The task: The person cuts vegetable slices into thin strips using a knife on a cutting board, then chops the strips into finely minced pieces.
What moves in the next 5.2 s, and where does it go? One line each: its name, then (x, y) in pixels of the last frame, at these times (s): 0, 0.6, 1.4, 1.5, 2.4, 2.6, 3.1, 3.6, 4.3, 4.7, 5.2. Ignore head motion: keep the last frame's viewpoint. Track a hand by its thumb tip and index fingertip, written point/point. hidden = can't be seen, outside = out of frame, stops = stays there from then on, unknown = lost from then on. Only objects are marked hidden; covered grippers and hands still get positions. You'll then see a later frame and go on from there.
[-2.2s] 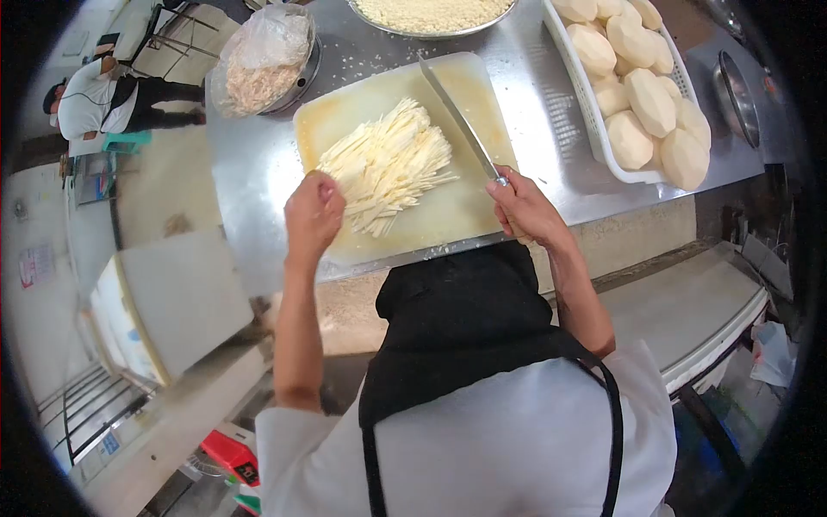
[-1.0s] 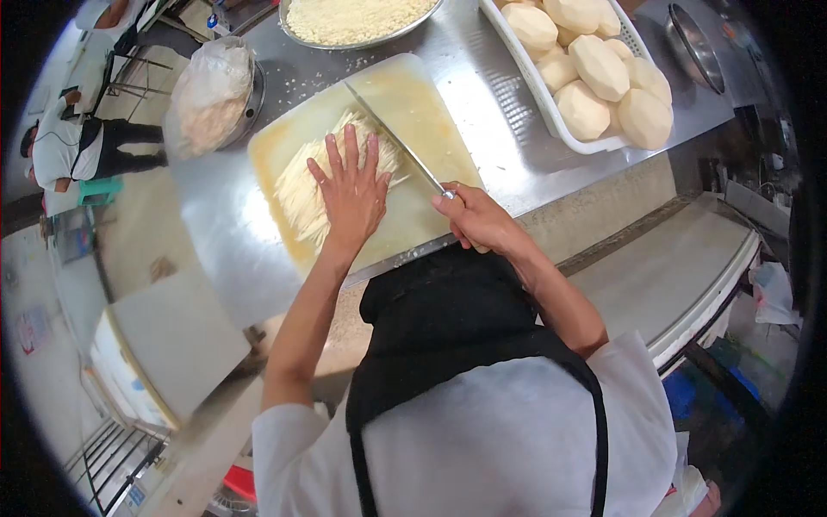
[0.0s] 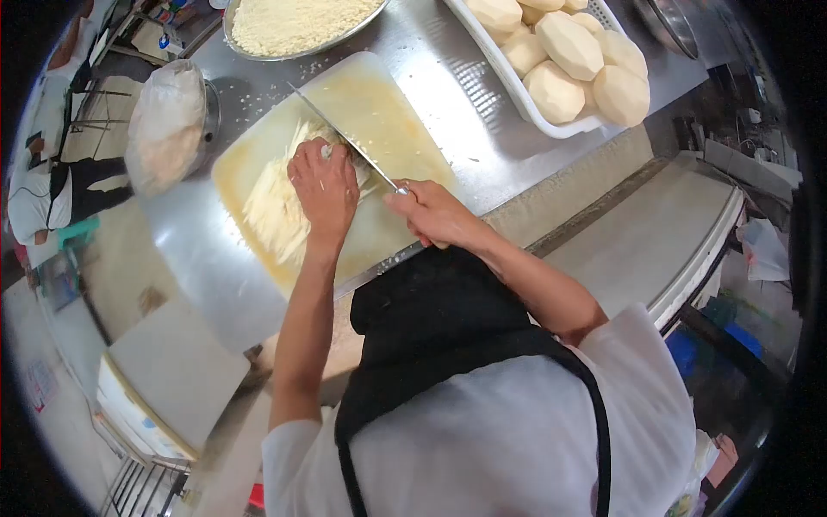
steel kitchen knife with wooden handle: (358, 150) (353, 143) (356, 154) (357, 153) (361, 149) (356, 145) (349, 146) (348, 145) (340, 143) (335, 140) (342, 149)
left hand: (346, 162)/(343, 151) (344, 161)/(341, 149) (344, 164)/(342, 151) (343, 166)/(341, 153) (305, 139)/(311, 132) (310, 142)/(315, 134) (318, 141)/(317, 131) (316, 141)/(316, 132) (310, 143)/(310, 137) (310, 147)/(308, 138) (333, 157)/(329, 145)
right hand: (385, 194)/(395, 210) (383, 191)/(397, 212) (381, 209)/(380, 214) (378, 209)/(379, 207) (396, 196)/(401, 197) (391, 191)/(398, 186) (377, 185)/(387, 193) (375, 183)/(404, 203) (370, 176)/(394, 192) (369, 175)/(395, 192) (377, 195)/(397, 214)

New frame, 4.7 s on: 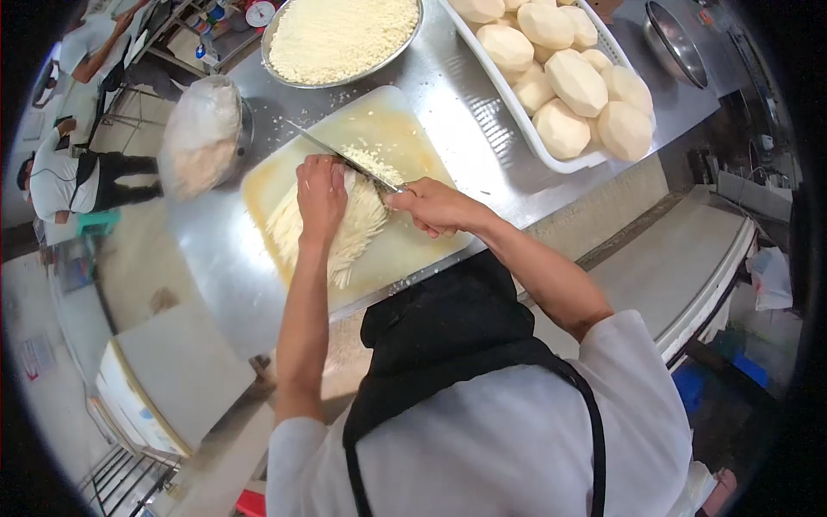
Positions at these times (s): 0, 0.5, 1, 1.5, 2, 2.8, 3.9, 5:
steel kitchen knife with wooden handle: (358, 167) (364, 176) (368, 184) (373, 194) (375, 190) (374, 187) (358, 172) (354, 178)
left hand: (335, 171)/(334, 162) (355, 182)/(352, 170) (362, 197)/(360, 186) (364, 199)/(361, 189) (362, 201)/(362, 192) (357, 195)/(355, 182) (342, 172)/(340, 166) (332, 173)/(333, 169)
right hand: (386, 201)/(409, 218) (392, 220)/(410, 239) (391, 220)/(404, 242) (393, 247)/(402, 265) (390, 238)/(398, 261) (381, 233)/(383, 255) (383, 214)/(400, 236) (377, 210)/(399, 231)

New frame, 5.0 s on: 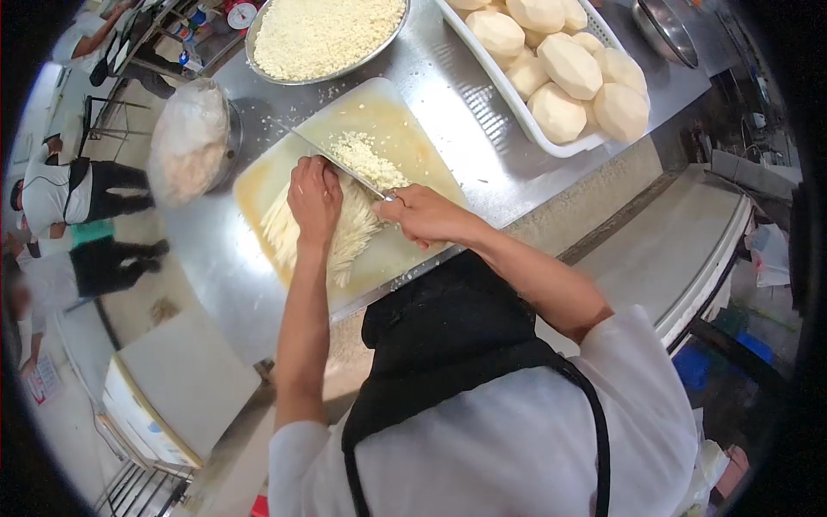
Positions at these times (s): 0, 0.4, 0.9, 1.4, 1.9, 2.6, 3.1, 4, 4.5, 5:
left hand: (326, 169)/(326, 165) (324, 171)/(323, 166) (324, 173)/(323, 164) (336, 180)/(332, 171) (326, 177)/(323, 169) (320, 175)/(318, 169) (319, 175)/(320, 170) (320, 180)/(319, 177) (330, 186)/(328, 178) (349, 203)/(344, 195)
right hand: (375, 205)/(398, 225) (380, 201)/(405, 218) (380, 200)/(403, 218) (385, 222)/(397, 242) (375, 217)/(392, 239) (371, 211)/(393, 226) (372, 203)/(398, 220) (378, 208)/(406, 220) (374, 218)/(391, 235) (378, 221)/(388, 233)

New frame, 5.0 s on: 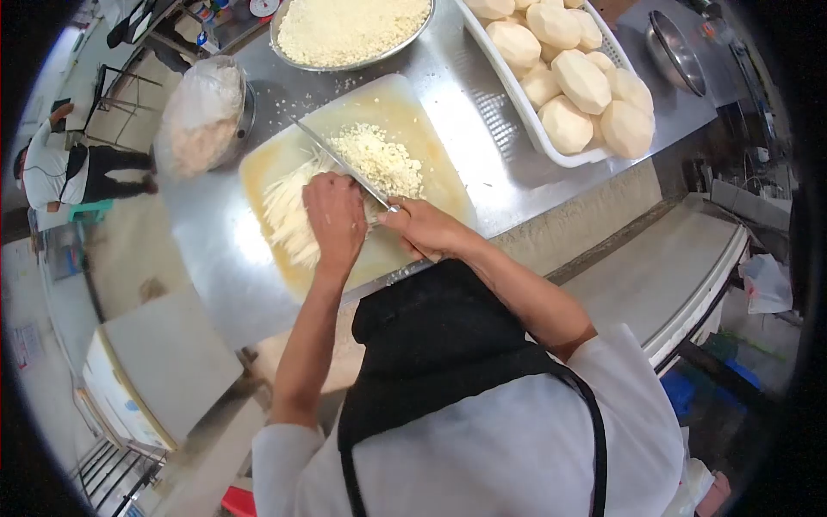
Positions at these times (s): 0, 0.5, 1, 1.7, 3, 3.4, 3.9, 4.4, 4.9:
steel kitchen knife with wooden handle: (355, 174) (370, 189) (370, 181) (371, 203) (365, 185) (364, 185) (362, 184) (362, 195) (368, 175)
left hand: (356, 191)/(352, 182) (360, 197)/(356, 182) (359, 199)/(357, 187) (357, 195)/(359, 182) (352, 202)/(355, 186) (348, 199)/(352, 184) (348, 199)/(351, 187) (347, 198)/(350, 185) (321, 163)/(324, 157)
right hand: (383, 211)/(391, 224) (390, 242)/(394, 256) (383, 229)/(386, 248) (380, 252)/(380, 269) (373, 235)/(377, 256) (376, 235)/(382, 261) (371, 236)/(368, 242) (367, 245)/(369, 233) (392, 222)/(403, 242)

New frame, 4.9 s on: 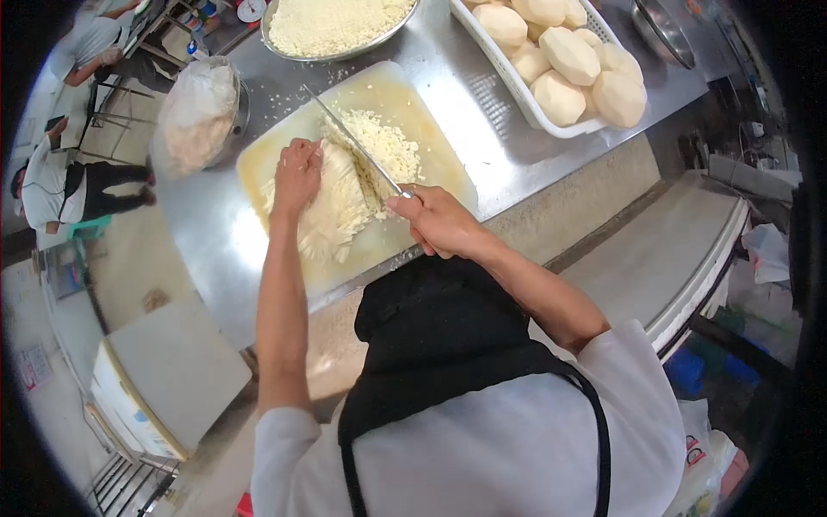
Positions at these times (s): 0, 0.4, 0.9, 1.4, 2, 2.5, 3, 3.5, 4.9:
steel kitchen knife with wooden handle: (366, 154) (351, 156) (342, 144) (348, 162) (347, 144) (340, 149) (336, 147) (341, 152) (340, 158)
left hand: (318, 150)/(321, 146) (333, 158)/(331, 148) (334, 156)/(332, 150) (325, 152)/(323, 144) (321, 155)/(320, 147) (326, 157)/(321, 152) (322, 160)/(321, 154) (320, 162)/(318, 154) (330, 166)/(328, 156)
right hand: (392, 198)/(404, 219) (377, 197)/(379, 207) (369, 191)/(382, 213) (361, 195)/(369, 202) (371, 175)/(382, 185) (369, 179)/(385, 196) (369, 176)/(390, 191) (374, 179)/(391, 194) (364, 198)/(381, 219)

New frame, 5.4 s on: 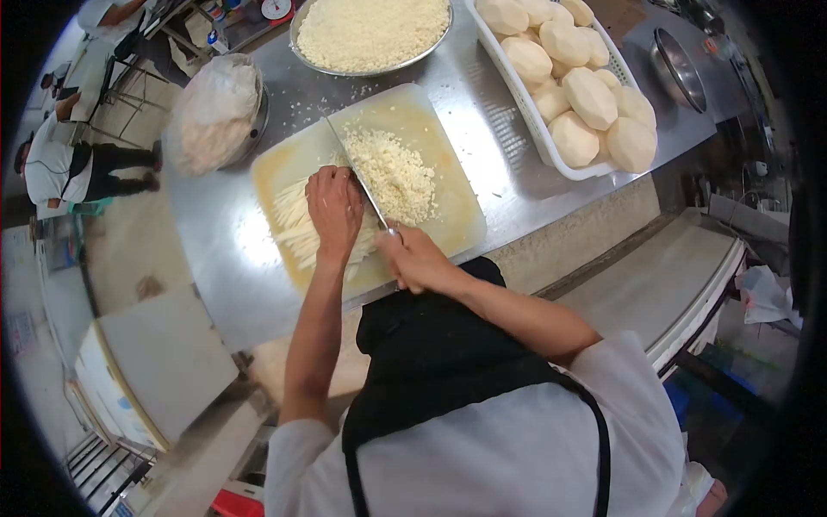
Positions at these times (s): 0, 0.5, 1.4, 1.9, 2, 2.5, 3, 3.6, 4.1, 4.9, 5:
steel kitchen knife with wooden handle: (362, 186) (359, 178) (345, 174) (352, 172) (347, 175) (356, 182) (360, 185) (357, 187) (362, 200) stops
left hand: (346, 186)/(348, 172) (338, 181)/(339, 174) (333, 183)/(334, 174) (334, 184)/(334, 175) (335, 184)/(334, 176) (337, 187)/(337, 176) (345, 191)/(344, 181) (344, 191)/(343, 179) (344, 191)/(343, 180) (360, 212)/(357, 202) (360, 213)/(358, 202)
right hand: (376, 231)/(381, 242) (381, 214)/(395, 234) (382, 208)/(396, 223) (383, 205)/(402, 221) (382, 209)/(399, 225) (385, 216)/(404, 230) (380, 224)/(395, 242) (380, 227)/(389, 245) (384, 248)/(387, 256) (388, 266)/(389, 264) (383, 255)/(385, 264)

